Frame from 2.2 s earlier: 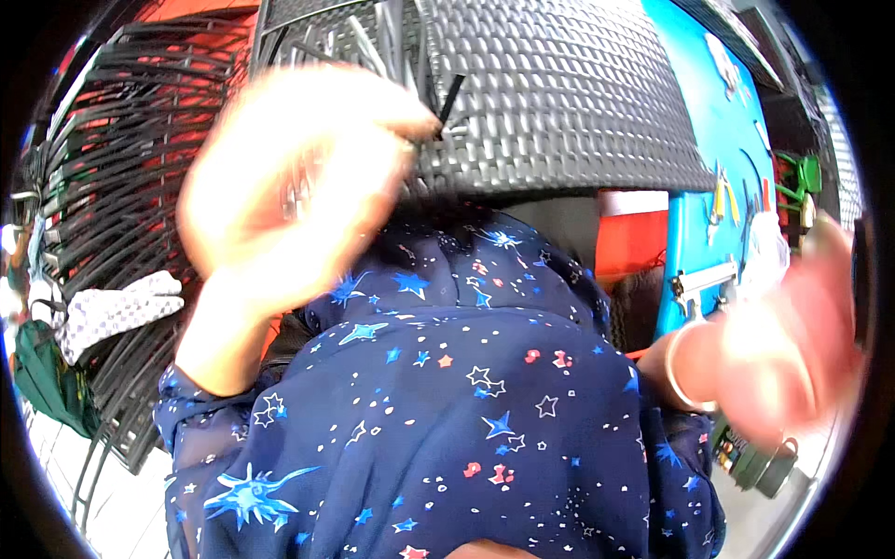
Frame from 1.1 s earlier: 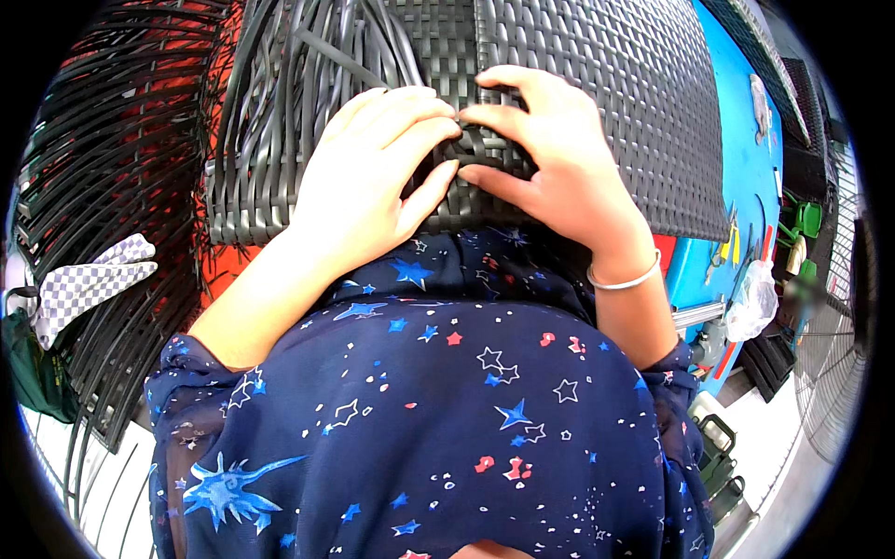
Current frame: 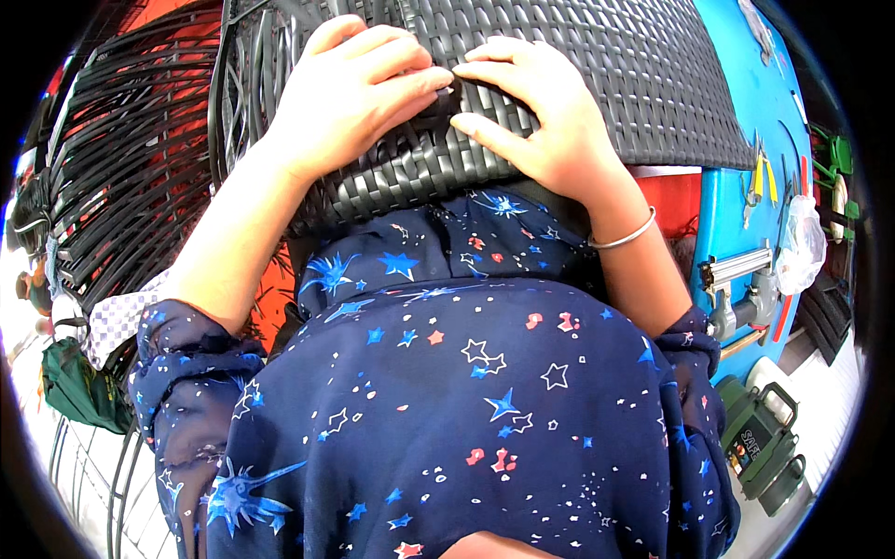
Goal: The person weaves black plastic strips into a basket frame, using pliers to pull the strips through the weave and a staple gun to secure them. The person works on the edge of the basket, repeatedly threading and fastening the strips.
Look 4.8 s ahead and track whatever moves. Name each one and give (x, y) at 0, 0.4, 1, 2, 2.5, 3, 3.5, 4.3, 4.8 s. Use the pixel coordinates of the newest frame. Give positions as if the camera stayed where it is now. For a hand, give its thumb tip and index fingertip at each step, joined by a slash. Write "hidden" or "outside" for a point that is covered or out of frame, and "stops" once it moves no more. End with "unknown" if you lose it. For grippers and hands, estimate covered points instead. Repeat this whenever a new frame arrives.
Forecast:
black plastic weaving strip: (453, 95) (434, 84) (451, 57) (415, 29) (401, 33) (400, 38) (402, 63) (417, 44) (425, 50)
left hand: (414, 97)/(443, 71) (401, 49)/(430, 21) (427, 98)/(418, 89) (417, 39)/(406, 39) (405, 11)/(406, 2) outside outside/(372, 11) outside outside
right hand: (467, 123)/(474, 76) (454, 138)/(452, 98) (451, 36)/(453, 27) (434, 33)/(438, 12) (410, 90)/(419, 28) (414, 99)/(413, 37) (417, 91)/(415, 29) (486, 201)/(472, 134) (478, 204)/(473, 135)

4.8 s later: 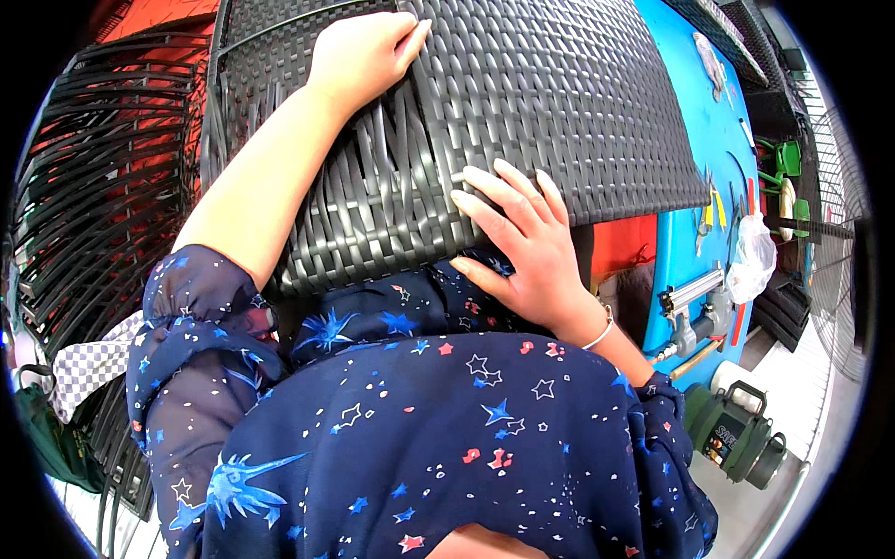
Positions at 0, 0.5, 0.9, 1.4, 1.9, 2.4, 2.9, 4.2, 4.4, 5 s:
right hand: (467, 259)/(466, 199) (441, 250)/(449, 183) (471, 237)/(483, 199) (475, 232)/(492, 203) (457, 253)/(475, 212) (467, 253)/(470, 220) (466, 252)/(469, 219) (462, 261)/(461, 225) (447, 252)/(442, 198) unknown

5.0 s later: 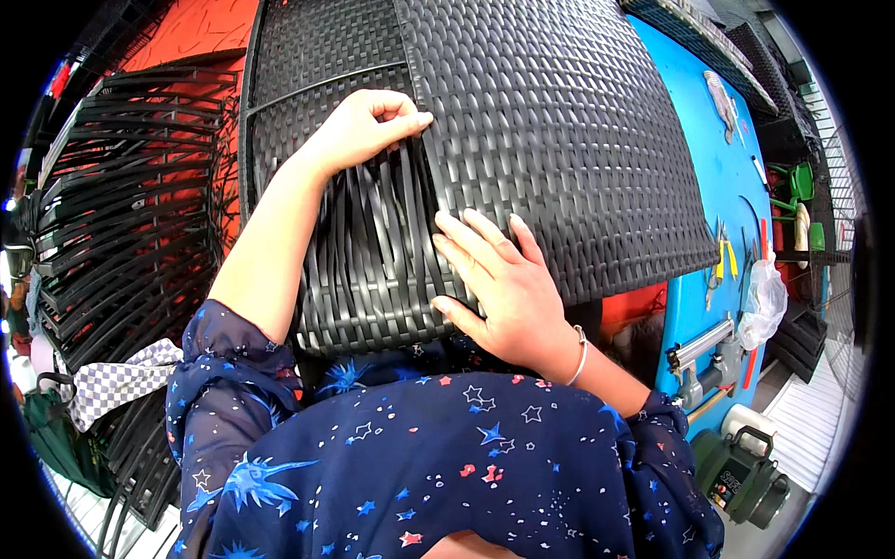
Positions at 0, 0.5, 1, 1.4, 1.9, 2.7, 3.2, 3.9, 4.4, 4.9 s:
black plastic weaving strip: (427, 189) (433, 184) (445, 182) (446, 179) (459, 184) (477, 188) (495, 204) (502, 201) (507, 251) (477, 275)
left hand: (431, 119)/(406, 137) (438, 120)/(422, 121) (440, 113)/(421, 117) (439, 106)/(420, 112) (444, 84)/(428, 92) (449, 189)/(463, 162) (445, 251)/(447, 240) (440, 231)/(440, 211) (433, 237)/(420, 217) (434, 232)/(420, 214)

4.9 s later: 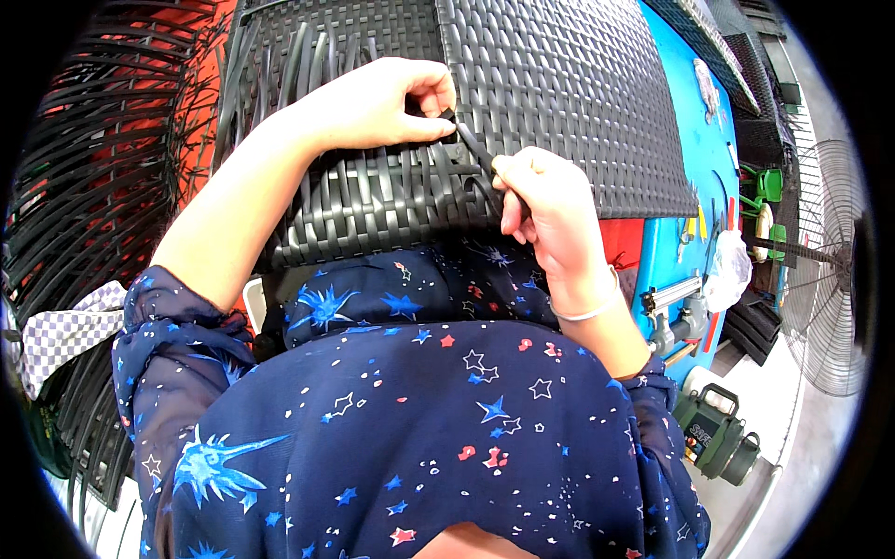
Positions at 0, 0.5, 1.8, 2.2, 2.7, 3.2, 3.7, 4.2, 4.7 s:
black plastic weaving strip: (492, 170) (518, 157) (499, 85) (480, 78) (479, 81) (515, 141) (497, 192) (497, 190) (481, 194)
left hand: (445, 129)/(432, 111) (444, 129)/(433, 110) (443, 127)/(431, 111) (444, 128)/(438, 112) (444, 128)/(437, 115) (445, 131)/(451, 112) (450, 130)/(465, 115) (448, 134)/(444, 125) (452, 146)/(463, 131)
right hand: (502, 160)/(503, 185) (524, 146)/(517, 169) (517, 65)/(499, 66) (486, 58)/(473, 65) (483, 51)/(477, 51) (523, 103)/(506, 130) (495, 173)/(478, 196) (493, 170)/(479, 188) (482, 162)/(469, 185)

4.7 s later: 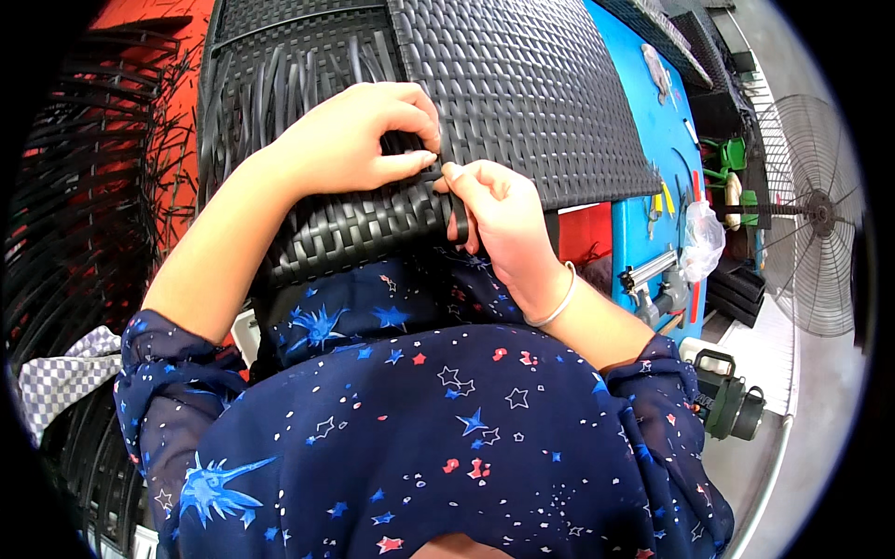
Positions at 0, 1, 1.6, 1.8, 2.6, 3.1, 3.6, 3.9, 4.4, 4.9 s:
black plastic weaving strip: (453, 198) (356, 211) (382, 192) (382, 187) (384, 192) (386, 194) (439, 212) (428, 201) (442, 196) (444, 194)
flat metal weaving tool: (652, 217) (652, 217) (652, 217) (652, 217) (653, 223) (709, 223) (625, 213) (496, 231) (518, 204) (535, 206)
left hand: (421, 157)/(430, 142) (340, 175)/(356, 154) (376, 187)/(345, 125) (380, 193)/(372, 146) (382, 196)/(383, 158) (381, 196)/(386, 162) (432, 220)/(452, 216) (428, 218)/(451, 219) (438, 213)/(453, 208) (440, 211)/(454, 205)
right hand: (450, 169)/(441, 191) (643, 170)/(644, 171) (645, 226)/(653, 227) (646, 219)/(655, 224) (646, 211)/(651, 221) (724, 222)/(722, 225) (655, 245)/(660, 219) (547, 295)/(545, 254) (536, 239)/(516, 203) (550, 224)/(531, 196)

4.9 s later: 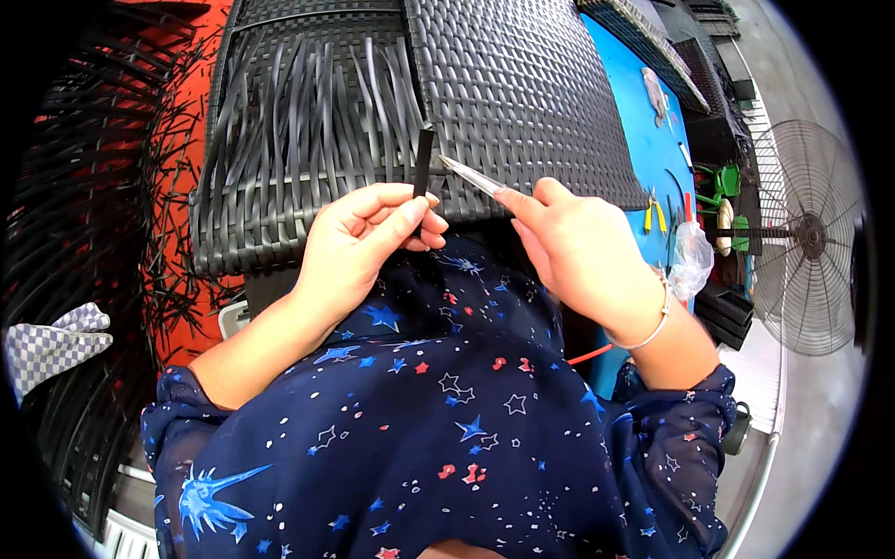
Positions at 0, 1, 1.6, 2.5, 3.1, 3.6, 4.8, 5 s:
black plastic weaving strip: (421, 189) (436, 158) (450, 164) (478, 158) (450, 172) (476, 162) (461, 165) (482, 159)
flat metal weaving tool: (496, 190) (492, 164) (511, 193) (524, 182) (521, 215) (523, 202) (523, 176) (521, 183)
left hand: (415, 205)/(431, 201) (435, 173)/(449, 171) (445, 179)/(459, 177) (480, 174)/(490, 168) (455, 185)/(468, 180) (475, 179)/(486, 170) (476, 178)/(485, 170) (481, 175)/(490, 166)
right hand: (529, 226)/(510, 196) (499, 186)/(498, 162) (514, 205)/(498, 181) (521, 194)/(514, 167) (527, 202)/(504, 182) (516, 179)/(499, 170) (524, 167)/(513, 161) (515, 188)/(511, 162)

